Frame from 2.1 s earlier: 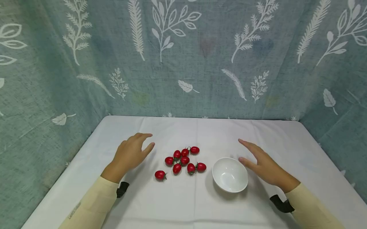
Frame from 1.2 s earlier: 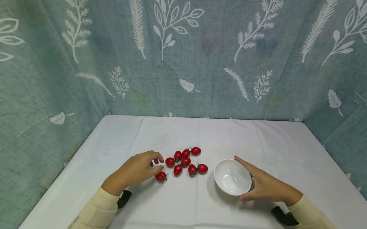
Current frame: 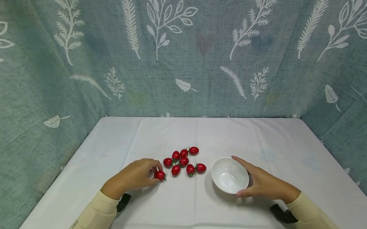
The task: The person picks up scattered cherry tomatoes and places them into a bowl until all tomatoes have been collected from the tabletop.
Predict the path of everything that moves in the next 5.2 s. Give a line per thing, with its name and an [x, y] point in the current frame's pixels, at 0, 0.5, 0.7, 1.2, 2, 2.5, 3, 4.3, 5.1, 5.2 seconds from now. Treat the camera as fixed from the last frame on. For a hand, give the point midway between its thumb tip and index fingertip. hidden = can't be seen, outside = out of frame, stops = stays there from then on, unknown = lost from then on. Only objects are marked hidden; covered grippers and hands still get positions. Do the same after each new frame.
red cherry tomato: [159, 176] [166, 171] [170, 170] [189, 167] [218, 170] [222, 170] [226, 173] [224, 176] stops
left hand: [154, 177] [160, 174] [164, 171] [182, 170] [211, 171] [216, 171] [219, 173] [219, 175] [203, 155] [202, 156]

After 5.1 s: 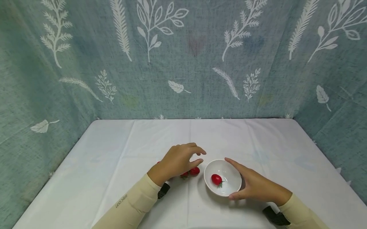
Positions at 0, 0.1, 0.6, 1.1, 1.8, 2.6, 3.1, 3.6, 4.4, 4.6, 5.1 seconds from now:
red cherry tomato: [194, 171] [194, 171] [194, 171] [195, 170] [195, 170] [199, 160] [206, 159] [212, 170] [212, 177] [212, 181] [217, 187]
left hand: [196, 158] [195, 158] [191, 167] [189, 171] [188, 171] [193, 162] [199, 160] [205, 170] [205, 178] stops

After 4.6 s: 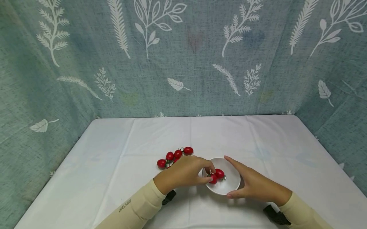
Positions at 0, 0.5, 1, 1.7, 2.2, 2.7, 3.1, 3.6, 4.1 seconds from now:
red cherry tomato: [213, 179] [219, 186] stops
red cherry tomato: [188, 151] [188, 151] [188, 151] [188, 151] [188, 154] [188, 156] [190, 154] [197, 154] [207, 160]
left hand: [206, 176] [204, 174] [192, 157] [182, 153] [182, 155] [182, 156] [184, 155] [191, 155] [199, 161]

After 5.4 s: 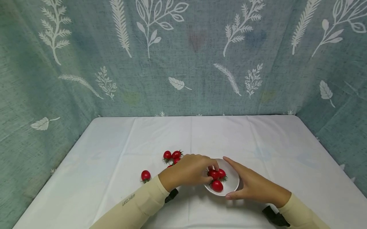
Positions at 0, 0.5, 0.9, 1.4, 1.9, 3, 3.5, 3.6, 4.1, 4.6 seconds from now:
red cherry tomato: [146, 176] [146, 176] [146, 176] hidden hidden [145, 176] [149, 173] [151, 173] [171, 173] [193, 175]
left hand: [207, 176] [207, 177] [208, 177] [196, 166] [163, 165] [140, 178] [143, 175] [145, 174] [164, 174] [185, 175]

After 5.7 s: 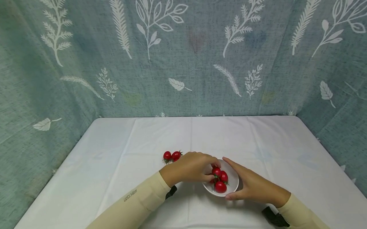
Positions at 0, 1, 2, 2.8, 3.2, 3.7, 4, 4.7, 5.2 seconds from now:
red cherry tomato: [167, 155] [167, 155] hidden [167, 155] [167, 155] [167, 154] [169, 152] [182, 152] [196, 160]
left hand: [209, 172] [212, 175] [178, 150] [161, 156] [161, 157] [161, 157] [163, 154] [175, 154] [189, 163]

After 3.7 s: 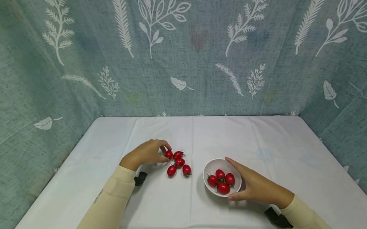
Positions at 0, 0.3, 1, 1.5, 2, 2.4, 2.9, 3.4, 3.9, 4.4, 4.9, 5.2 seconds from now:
red cherry tomato: [169, 154] [171, 152] [184, 152] [198, 160] [211, 166] [215, 169] [217, 171] stops
left hand: [163, 156] [165, 153] [177, 154] [191, 163] [204, 166] [209, 170] [210, 172] [212, 172] [213, 172] stops

